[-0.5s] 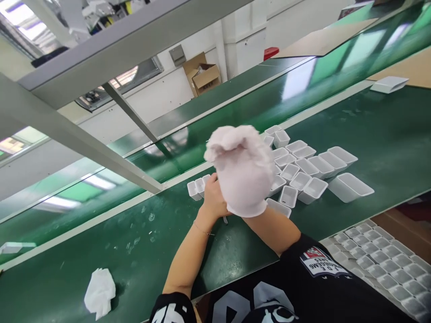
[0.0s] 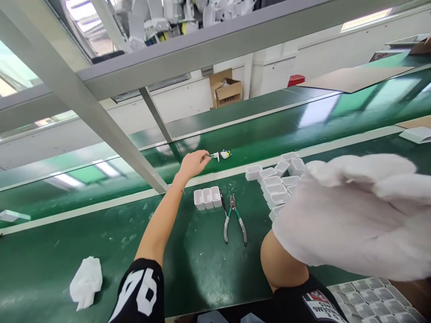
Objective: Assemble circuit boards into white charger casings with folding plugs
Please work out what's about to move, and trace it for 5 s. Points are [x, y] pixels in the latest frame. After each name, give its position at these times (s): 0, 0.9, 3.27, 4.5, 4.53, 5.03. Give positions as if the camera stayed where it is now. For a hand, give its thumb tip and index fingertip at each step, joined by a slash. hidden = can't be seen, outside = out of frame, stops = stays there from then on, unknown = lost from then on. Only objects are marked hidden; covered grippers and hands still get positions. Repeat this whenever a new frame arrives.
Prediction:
white charger casing: [199, 199] [199, 199] [178, 222] [176, 222] [176, 223] [174, 220]
circuit board wired to white plug cap: [221, 155] [211, 160] [186, 236] [180, 240] [180, 240] [174, 239]
left hand: [210, 159]/[209, 160] [212, 151]/[205, 154] [165, 229]/[162, 199] [170, 232]/[160, 203] stops
right hand: outside/[341, 197] [245, 151]/[232, 164] [177, 224]/[162, 196] [155, 240]/[159, 205] [154, 239]/[160, 204] [143, 230]/[163, 234]

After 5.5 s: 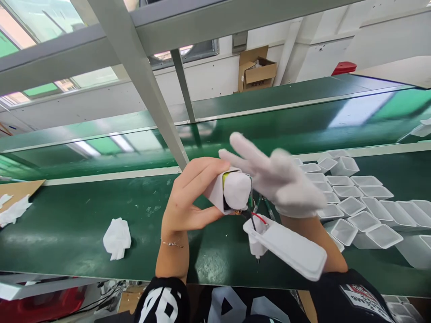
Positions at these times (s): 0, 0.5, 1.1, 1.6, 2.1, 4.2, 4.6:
white charger casing: [224, 190] [229, 182] [231, 181] [231, 181] [224, 182] [204, 193] [205, 193]
circuit board wired to white plug cap: [251, 214] [242, 200] [236, 201] [235, 201] [225, 201] [211, 194] [212, 192]
left hand: [240, 206]/[236, 170] [238, 197]/[235, 166] [238, 196]/[236, 164] [240, 202]/[233, 164] [231, 205]/[229, 164] [210, 204]/[204, 188] [207, 201]/[202, 187]

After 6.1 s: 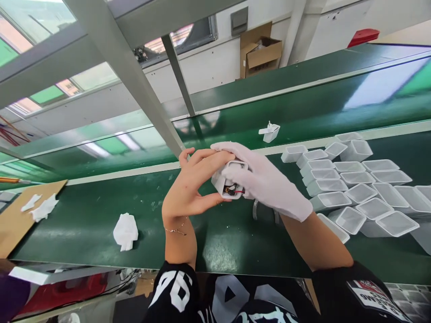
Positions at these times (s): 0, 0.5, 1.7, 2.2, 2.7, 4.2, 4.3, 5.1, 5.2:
white charger casing: [230, 179] [228, 179] [221, 182] [225, 188] [220, 194] [214, 190] [212, 190] [219, 169] [220, 168]
circuit board wired to white plug cap: [234, 188] [239, 190] [224, 197] [233, 197] [227, 208] [228, 202] [228, 202] [240, 182] [241, 182]
left hand: [237, 198]/[238, 162] [238, 203]/[240, 159] [206, 198]/[232, 180] [214, 185]/[235, 187] [208, 207]/[241, 179] [208, 219]/[227, 164] [207, 219]/[226, 164] [243, 199]/[221, 157] [243, 194]/[224, 167]
right hand: [223, 169]/[207, 153] [223, 163]/[212, 154] [233, 161]/[226, 168] [226, 162]/[237, 179] [227, 172]/[223, 170] [223, 170]/[233, 179] [225, 166]/[234, 179] [240, 160]/[250, 170] [236, 162]/[248, 170]

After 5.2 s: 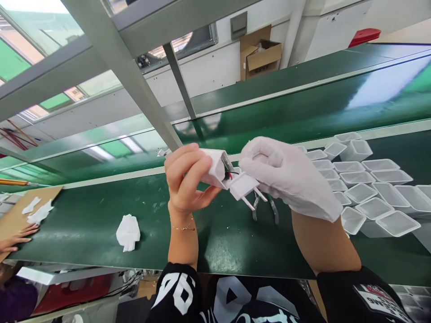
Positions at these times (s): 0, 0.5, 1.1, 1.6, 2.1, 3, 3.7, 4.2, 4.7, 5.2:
white charger casing: [215, 168] [227, 166] [233, 167] [231, 168] [233, 168] [234, 168] [241, 172] [243, 174] [237, 172] [238, 172]
circuit board wired to white plug cap: [236, 181] [241, 178] [245, 181] [244, 183] [250, 183] [249, 183] [253, 189] [256, 191] [251, 188] [247, 188]
left hand: [238, 193]/[217, 167] [233, 177]/[233, 166] [237, 178]/[240, 163] [244, 186]/[237, 158] [247, 186]/[239, 154] [247, 185]/[238, 157] [246, 181]/[250, 165] [248, 184]/[252, 168] [252, 191]/[246, 162] [248, 187]/[242, 161]
right hand: [231, 162]/[243, 170] [236, 165]/[244, 168] [253, 170]/[266, 181] [249, 167]/[254, 177] [260, 158]/[260, 166] [256, 168]/[256, 171] [256, 171]/[276, 179] [266, 168]/[281, 178] [256, 174]/[258, 170] [259, 170]/[253, 172]

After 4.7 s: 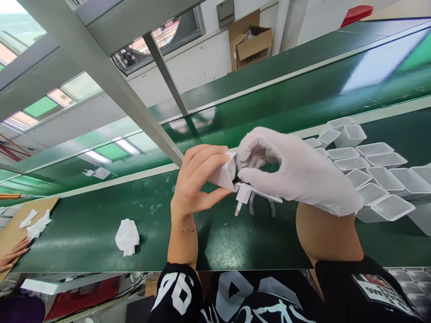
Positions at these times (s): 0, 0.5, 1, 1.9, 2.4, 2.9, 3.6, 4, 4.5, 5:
white charger casing: [226, 171] [226, 171] [227, 170] [222, 166] [222, 163] [209, 151] [195, 145] [194, 142] [190, 142] [179, 156]
circuit board wired to white plug cap: [241, 187] [236, 188] [244, 183] [231, 187] [220, 186] [183, 159] hidden hidden hidden [154, 148]
left hand: [242, 190]/[233, 160] [238, 185]/[229, 160] [242, 186]/[237, 159] [232, 188]/[226, 151] [232, 189]/[222, 148] [205, 171]/[195, 138] [177, 138]/[203, 137] [174, 137]/[203, 140] [168, 140]/[203, 143] [159, 143]/[183, 149]
right hand: [246, 172]/[247, 168] [249, 167]/[242, 170] [245, 157]/[248, 166] [215, 152]/[207, 150] [210, 159]/[205, 145] [240, 120]/[215, 113] [266, 105]/[227, 109] [270, 106]/[229, 112] [231, 133]/[222, 126] unknown

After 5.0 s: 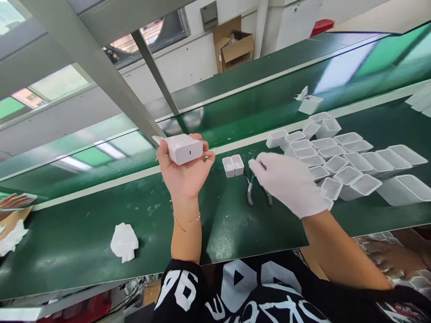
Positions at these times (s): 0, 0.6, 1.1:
white charger casing: [185, 149] [160, 161] [159, 158]
circuit board wired to white plug cap: [159, 141] [134, 154] [135, 153]
left hand: [165, 136]/[187, 142] [133, 149]/[164, 154] [134, 149]/[154, 151]

